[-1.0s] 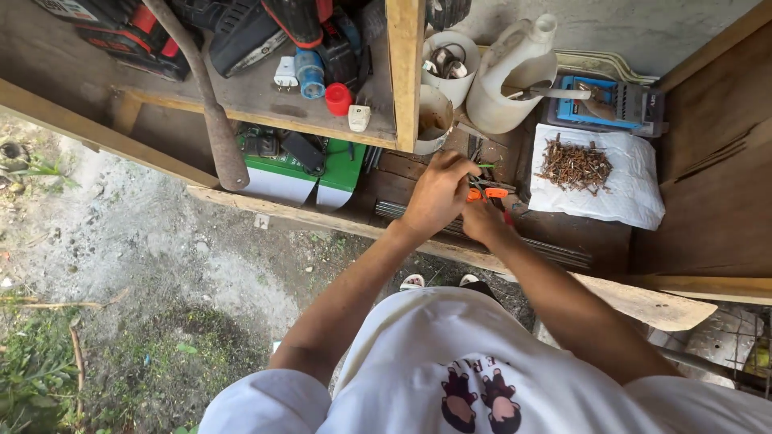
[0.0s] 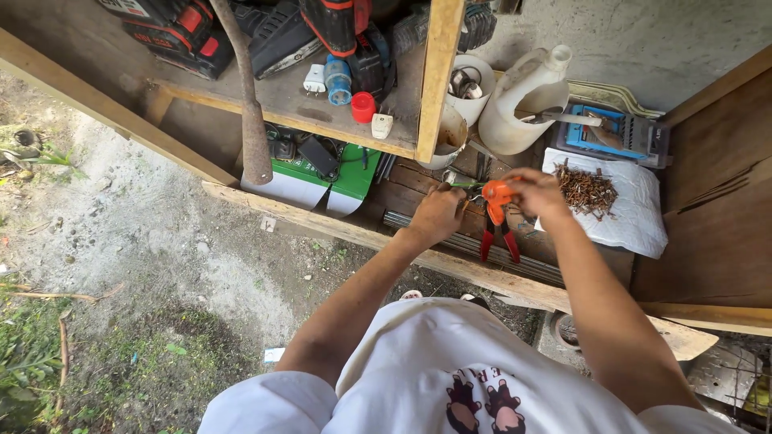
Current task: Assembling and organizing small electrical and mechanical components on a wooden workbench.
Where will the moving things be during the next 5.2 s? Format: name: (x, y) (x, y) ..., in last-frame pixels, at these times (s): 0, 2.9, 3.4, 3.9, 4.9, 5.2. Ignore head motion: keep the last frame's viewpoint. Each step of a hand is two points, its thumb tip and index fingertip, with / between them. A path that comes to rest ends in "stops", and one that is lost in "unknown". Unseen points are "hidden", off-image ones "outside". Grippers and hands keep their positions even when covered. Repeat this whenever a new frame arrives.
rusty hoe with triangular blade: (249, 96) (249, 96) (249, 96) (249, 96) outside outside

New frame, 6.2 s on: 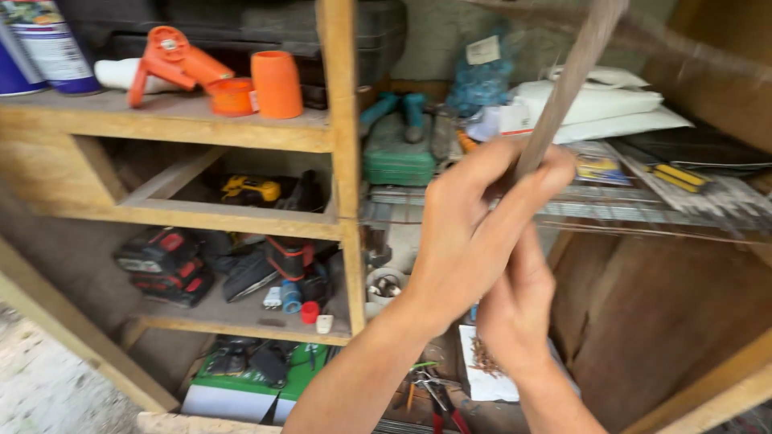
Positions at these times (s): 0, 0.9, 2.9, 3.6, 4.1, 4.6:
rusty hoe with triangular blade: (557, 102) (637, 55) hidden hidden hidden hidden
small paintbrush with pale handle: hidden hidden hidden (424, 354) (428, 360) (434, 369)
thin green plastic strip: (422, 365) (422, 365) (422, 365) (422, 365) (445, 341) (434, 307)
left hand: (552, 178)/(555, 173) (629, 180)/(630, 147) (500, 264)/(506, 259) (419, 375)/(421, 357) (416, 373)/(415, 359) (432, 385)/(430, 368)
right hand: (480, 243)/(483, 211) (631, 59)/(623, 67) (535, 252)/(527, 243) (471, 413)/(463, 406) (470, 408)/(466, 404) (446, 376)/(444, 369)

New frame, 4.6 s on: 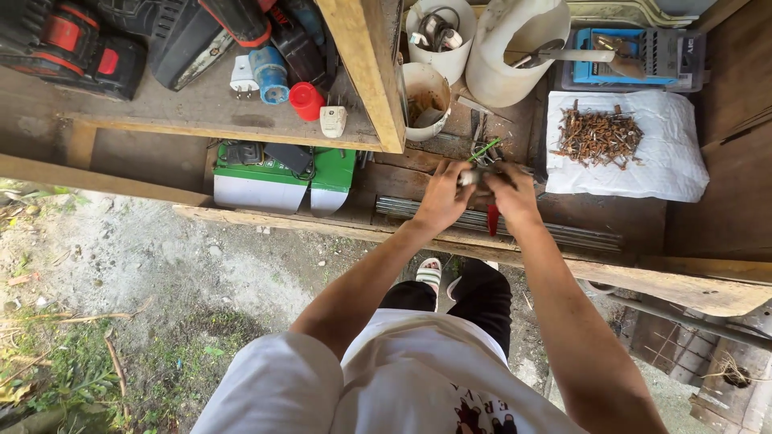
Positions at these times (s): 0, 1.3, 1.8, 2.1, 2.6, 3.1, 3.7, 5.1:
red-handled crimping pliers: (493, 211) (493, 211) (493, 211) (493, 211) (493, 211) (493, 211) (488, 198) (522, 50)
small paintbrush with pale handle: (468, 177) (397, 98) (397, 98) (397, 98) (397, 98) hidden hidden hidden
slim metal hand tool: hidden (489, 172) (491, 159) (487, 160) (567, 98) (545, 78) (524, 58) hidden
silver scissors: (485, 159) (473, 159) (473, 138) stops
black-handled cutting pliers: hidden (442, 174) (441, 173) (414, 173) stops
left hand: (467, 187)/(465, 165) (445, 199)/(445, 194) (419, 176)/(424, 173) (411, 178)/(411, 173) (441, 188)/(437, 179) (448, 192)/(439, 192) (479, 204)/(453, 203) (515, 62)/(521, 78)
right hand: (487, 176)/(485, 165) (506, 180)/(500, 173) (492, 189)/(504, 189) (501, 189)/(500, 188) (587, 125)/(581, 127) (523, 60)/(520, 50) (514, 211)/(515, 204) (564, 15)/(550, 21)

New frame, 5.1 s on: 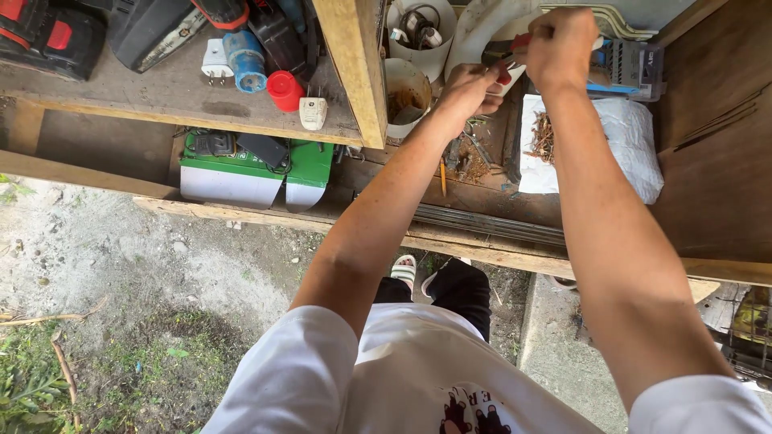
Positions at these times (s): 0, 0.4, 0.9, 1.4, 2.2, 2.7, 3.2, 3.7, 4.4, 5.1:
flat metal blade: (449, 113) (449, 113) (449, 113) (449, 113) (449, 113) (449, 114) (437, 152) (504, 121) (536, 40) (513, 65)
left hand: (498, 67)/(503, 83) (449, 149)/(452, 154) (449, 206)/(430, 190) (412, 191)/(418, 186) (421, 203)/(422, 209) (417, 207)/(418, 212) (443, 159)/(440, 150) (434, 166)/(432, 137) (448, 149)/(456, 127) (485, 84)/(508, 62)
right hand: (545, 25)/(533, 29) (527, 37)/(522, 35) (471, 145)/(462, 145) (470, 137)/(461, 127) (467, 156)/(468, 146) (472, 147)/(467, 133) (452, 179)/(448, 171) (534, 123)/(522, 114) (582, 37)/(563, 22) (539, 66)/(533, 51)

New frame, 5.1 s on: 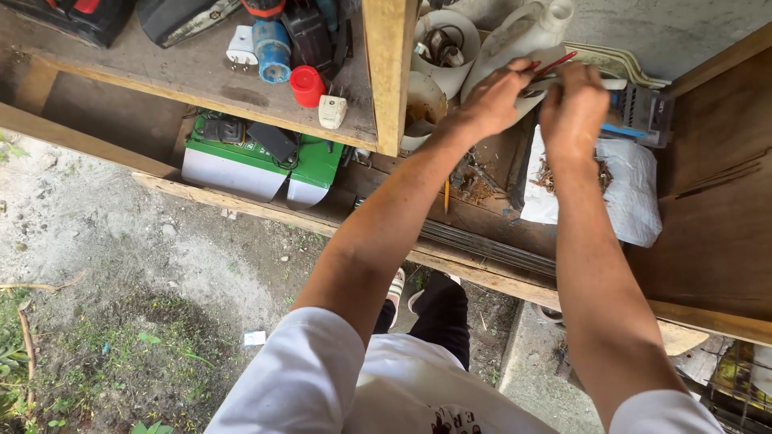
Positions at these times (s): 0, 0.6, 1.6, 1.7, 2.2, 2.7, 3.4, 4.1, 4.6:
silver scissors: (475, 163) (475, 163) (497, 138) (519, 142) (630, 67) (540, 82) (535, 95) stops
dark metal caliper: (465, 149) (465, 149) (465, 149) (465, 149) hidden hidden (480, 160) (477, 165) (483, 172)
white cut-open plastic jug: (513, 58) (512, 73) (512, 73) (512, 73) (526, 59) (519, 68) (518, 86) stops
left hand: (507, 99)/(532, 81) (450, 173)/(466, 159) (477, 178)/(473, 156) (488, 174)/(486, 165) (515, 106)/(538, 64) (488, 127)/(504, 96) (446, 180)/(455, 161) (429, 190)/(436, 181) (445, 172)/(446, 167)
right hand: (564, 87)/(561, 73) (487, 160)/(480, 154) (491, 160)/(505, 133) (507, 160)/(527, 121) (634, 87)/(623, 71) (544, 82)/(546, 70) (484, 183)/(478, 173) (485, 190)/(479, 184) (498, 188)/(491, 187)

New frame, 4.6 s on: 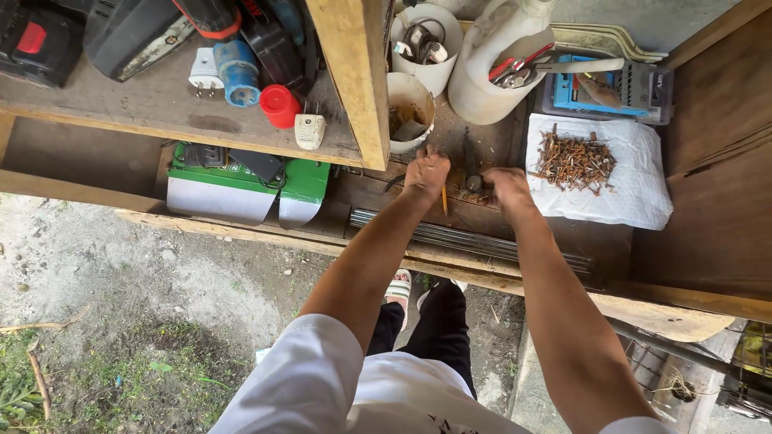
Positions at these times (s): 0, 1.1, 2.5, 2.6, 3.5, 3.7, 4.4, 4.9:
dark metal caliper: (470, 160) (596, 38) (538, 61) stops
thin dark metal rod: hidden hidden (507, 191) (507, 191) (527, 110) (532, 89) (526, 95) (526, 95)
white cut-open plastic jug: (496, 70) (498, 52) (504, 64) (494, 75) stops
left hand: (434, 165)/(435, 160) (513, 69)/(512, 56) (495, 75)/(500, 64) (473, 114)/(476, 111) (418, 183)/(417, 187) (416, 179)/(418, 181) (433, 199)/(430, 195) (453, 219)/(438, 204)
right hand: (488, 175)/(482, 175) (552, 68)/(561, 42) (521, 131)/(508, 130) (502, 168)/(491, 165) (504, 136)/(497, 132) (563, 79)/(554, 76) (486, 184)/(472, 176) (471, 196)/(479, 196)

